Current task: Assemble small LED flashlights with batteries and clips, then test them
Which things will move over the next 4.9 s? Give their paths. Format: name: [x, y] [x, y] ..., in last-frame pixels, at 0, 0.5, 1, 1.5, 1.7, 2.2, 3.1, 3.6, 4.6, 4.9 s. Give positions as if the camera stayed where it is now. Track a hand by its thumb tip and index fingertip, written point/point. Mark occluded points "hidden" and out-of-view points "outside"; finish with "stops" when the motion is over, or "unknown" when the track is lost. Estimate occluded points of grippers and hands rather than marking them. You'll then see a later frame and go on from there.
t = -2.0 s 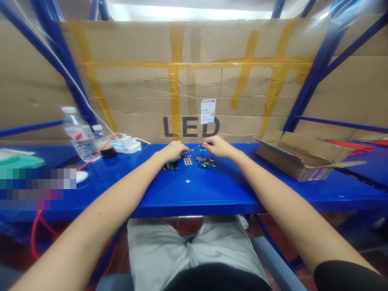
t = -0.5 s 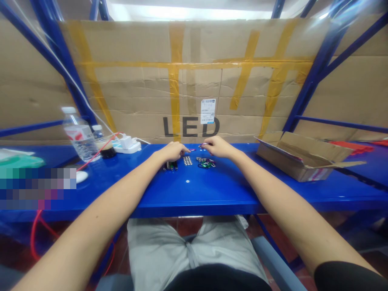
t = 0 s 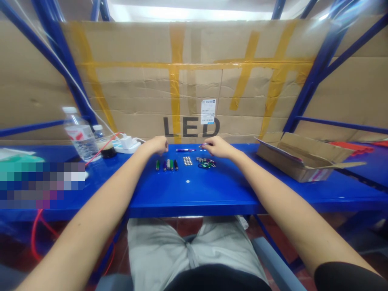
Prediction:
purple flashlight clip: [204, 145] [204, 145] [204, 146] [197, 146] [197, 144] [197, 141] [207, 145] [209, 154] hidden hidden
left hand: [165, 153]/[166, 153] [162, 153]/[163, 154] [164, 155]/[163, 156] [196, 147]/[195, 146] [193, 146]/[194, 144] [194, 142]/[194, 143] [189, 140]/[194, 141] [197, 151]/[196, 152] [182, 153]/[185, 154] [181, 149]/[182, 149]
right hand: [202, 146]/[205, 151] [202, 146]/[206, 152] [202, 146]/[205, 152] [195, 148]/[198, 154] [195, 144]/[196, 145] [195, 139]/[197, 141] [206, 144]/[206, 145] [211, 152]/[209, 155] [206, 152]/[211, 154] [205, 148]/[206, 151]

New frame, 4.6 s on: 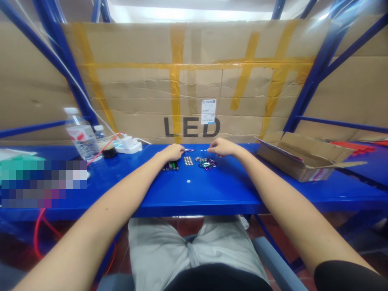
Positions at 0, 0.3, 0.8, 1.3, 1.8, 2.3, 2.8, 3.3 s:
purple flashlight body: [186, 150] [184, 150] [197, 147] [197, 146] [198, 147] [199, 146] [205, 142] [206, 142]
left hand: [183, 153]/[185, 154] [182, 149]/[182, 149] [198, 146]/[198, 146] [197, 147]/[198, 149] [197, 147]/[196, 151] [196, 144]/[196, 150] [188, 148]/[191, 149] [187, 153]/[191, 156]
right hand: [206, 151]/[211, 154] [206, 148]/[207, 151] [196, 147]/[199, 149] [200, 149]/[203, 151] [201, 150]/[204, 151] [203, 145]/[204, 148] [204, 145]/[206, 146] [204, 146]/[206, 146]

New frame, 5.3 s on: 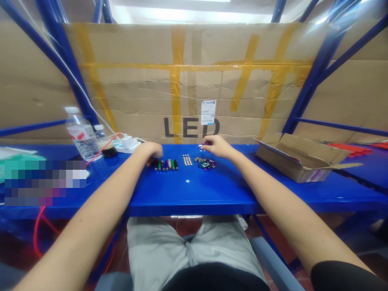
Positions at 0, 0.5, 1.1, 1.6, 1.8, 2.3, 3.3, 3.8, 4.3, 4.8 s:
purple flashlight body: [206, 143] [198, 145] [197, 144] [196, 143] [196, 143] [197, 144] [201, 145] [210, 148] [213, 152] hidden
left hand: [160, 159]/[158, 158] [191, 146]/[192, 142] [197, 149]/[196, 146] [194, 146]/[194, 143] [194, 145]/[193, 143] [195, 146]/[194, 144] [197, 151]/[201, 149] [197, 152]/[198, 152] [187, 151]/[192, 153] [183, 151]/[189, 153]
right hand: [201, 147]/[206, 148] [195, 147]/[197, 149] [196, 149]/[195, 145] [197, 149]/[189, 143] [197, 149]/[189, 146] [197, 148]/[194, 149] [202, 150]/[200, 146] [213, 155]/[208, 154] [214, 161]/[215, 163] [213, 156]/[212, 158]

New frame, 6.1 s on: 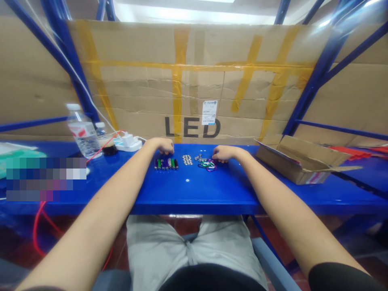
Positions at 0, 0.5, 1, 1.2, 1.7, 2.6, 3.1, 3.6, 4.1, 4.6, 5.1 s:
black flashlight body: [176, 163] [177, 164] [179, 164] [179, 164] [185, 164] [201, 149] stops
left hand: [173, 156]/[172, 155] [177, 169]/[174, 162] [189, 146]/[190, 145] [181, 148]/[186, 148] [180, 166]/[184, 163] [185, 156]/[183, 156] [181, 155]/[179, 156] [177, 156]/[178, 155] [180, 158]/[179, 156] [178, 157]/[180, 155] [181, 150]/[184, 150]
right hand: [213, 160]/[214, 161] [213, 160]/[214, 160] [209, 148]/[208, 150] [207, 149]/[206, 151] [206, 147]/[205, 149] [202, 155]/[201, 155] [202, 155]/[202, 156] [202, 156]/[203, 156] [201, 156]/[202, 157] [201, 156]/[202, 157] [203, 154]/[199, 154]

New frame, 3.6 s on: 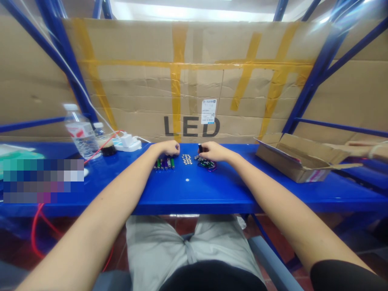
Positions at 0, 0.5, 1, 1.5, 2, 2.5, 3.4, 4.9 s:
black flashlight body: [200, 149] [200, 149] [200, 149] [200, 148] [207, 143] stops
left hand: [176, 155]/[178, 155] [180, 157]/[179, 155] [177, 157]/[179, 155] [181, 150]/[183, 149] [205, 142]/[206, 143] [205, 141]/[205, 142] [205, 142]/[206, 141] [202, 142]/[203, 142]
right hand: [201, 155]/[203, 155] [201, 155]/[202, 156] [201, 156]/[202, 156] [203, 153]/[199, 153] [205, 147]/[200, 146] [206, 147]/[201, 146] stops

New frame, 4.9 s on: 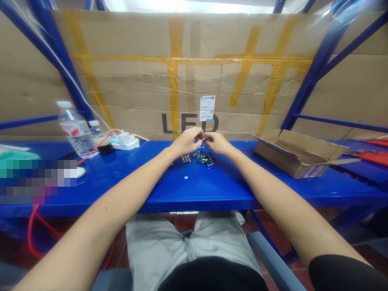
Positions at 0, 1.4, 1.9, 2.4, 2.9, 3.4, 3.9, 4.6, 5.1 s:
black flashlight body: [205, 140] [206, 144] [206, 143] [205, 143] [205, 143] [206, 138] [206, 140] [206, 148] [205, 147]
left hand: [200, 139]/[202, 139] [177, 152]/[180, 152] [185, 145]/[188, 144] [202, 141]/[203, 143] [190, 141]/[192, 143] [179, 155]/[181, 155] [176, 154]/[180, 154] [177, 154]/[180, 154] [193, 146]/[197, 146]
right hand: [206, 143]/[202, 143] [206, 146]/[201, 145] [206, 145]/[201, 146] [202, 146]/[199, 146] [204, 146]/[201, 146] [203, 145]/[201, 143] [203, 147]/[202, 146] [204, 153]/[203, 149] [203, 152]/[201, 148]

